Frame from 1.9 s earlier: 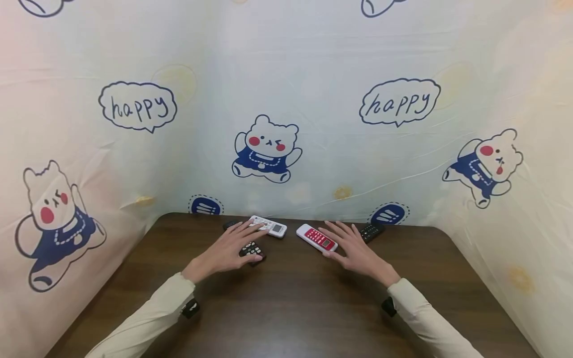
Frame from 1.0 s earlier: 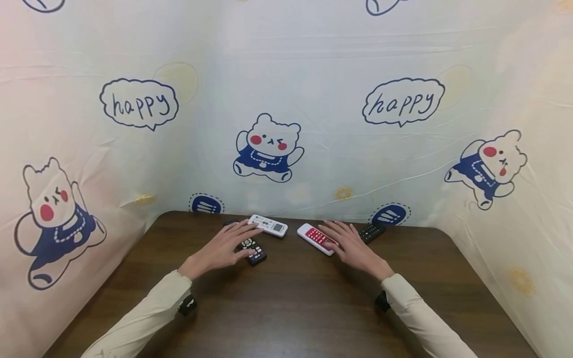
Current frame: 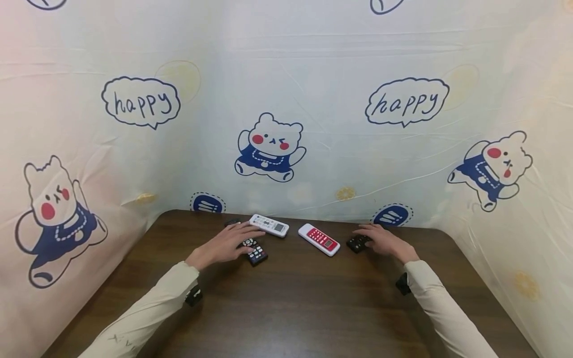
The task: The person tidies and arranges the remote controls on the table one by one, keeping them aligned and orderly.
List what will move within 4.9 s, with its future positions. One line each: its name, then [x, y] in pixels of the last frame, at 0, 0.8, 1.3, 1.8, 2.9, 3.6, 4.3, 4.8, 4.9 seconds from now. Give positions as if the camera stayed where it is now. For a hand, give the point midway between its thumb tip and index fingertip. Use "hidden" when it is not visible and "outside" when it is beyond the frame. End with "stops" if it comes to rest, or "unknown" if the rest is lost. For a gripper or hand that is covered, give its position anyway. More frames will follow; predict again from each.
black remote with white buttons: [246, 243] [241, 246] [236, 250] [236, 250] [233, 252] [258, 251] [274, 260] [283, 267] [284, 269]
left hand: [250, 242] [244, 249] [244, 251] [244, 243] [242, 233] [250, 227] [265, 238] [273, 244] [274, 246]

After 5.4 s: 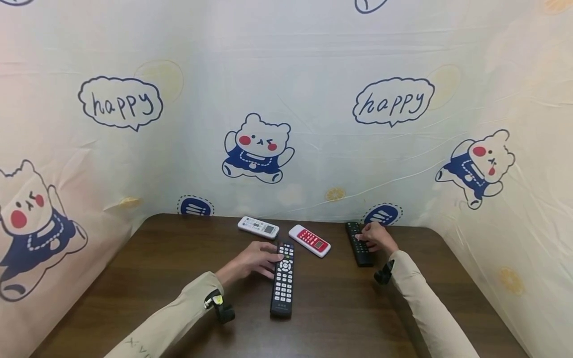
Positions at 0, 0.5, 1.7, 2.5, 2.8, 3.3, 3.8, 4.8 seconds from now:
left hand: [271, 254] [271, 255] [269, 256] [265, 252] [261, 247] [256, 240] [253, 234] [259, 228]

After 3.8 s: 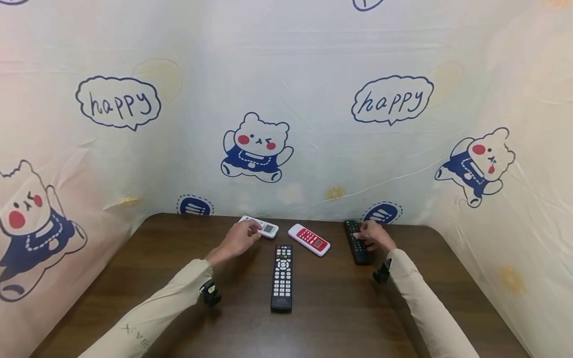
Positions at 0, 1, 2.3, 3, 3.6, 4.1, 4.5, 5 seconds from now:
white remote: [259, 227] [261, 227] [257, 236] [253, 240] [254, 236] [253, 236] [255, 243] [258, 253]
left hand: [252, 233] [258, 227] [253, 235] [249, 234] [248, 228] [244, 228] [244, 234] [246, 244]

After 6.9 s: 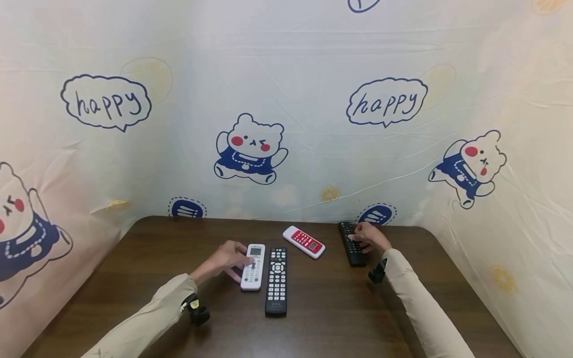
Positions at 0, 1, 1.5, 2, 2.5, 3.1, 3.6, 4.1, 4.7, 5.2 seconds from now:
red and white remote: [304, 242] [304, 242] [304, 242] [304, 242] [304, 242] [304, 242] [304, 241] [304, 238] [314, 226] [314, 233]
right hand: [345, 237] [345, 236] [347, 234] [337, 230] [319, 235] [308, 244] [306, 247] [307, 245] [314, 216] [314, 218]

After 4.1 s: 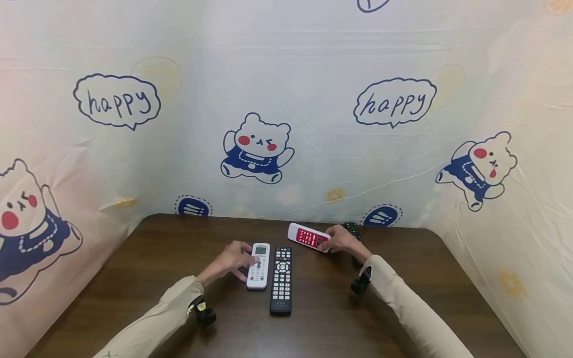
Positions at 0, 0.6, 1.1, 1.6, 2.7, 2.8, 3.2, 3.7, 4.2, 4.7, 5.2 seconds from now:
red and white remote: [309, 238] [319, 226] [319, 233] [318, 242] [312, 259] [312, 260] [310, 264] [308, 266] stops
right hand: [312, 245] [320, 216] [320, 218] [316, 226] [310, 242] [309, 244] [308, 247] [306, 248] [305, 250] stops

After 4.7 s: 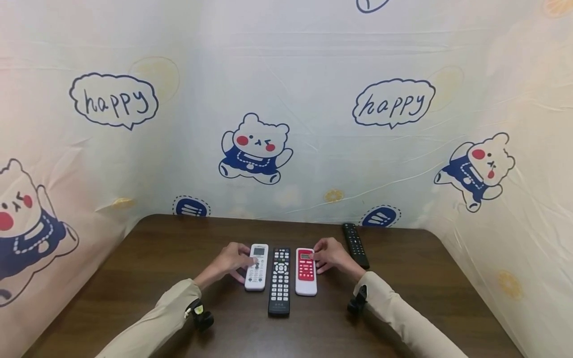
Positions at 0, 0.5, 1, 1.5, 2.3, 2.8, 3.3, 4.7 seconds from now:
right hand: [304, 254] [304, 254] [310, 250] [313, 248] [327, 239] [334, 235] [339, 233] [349, 234]

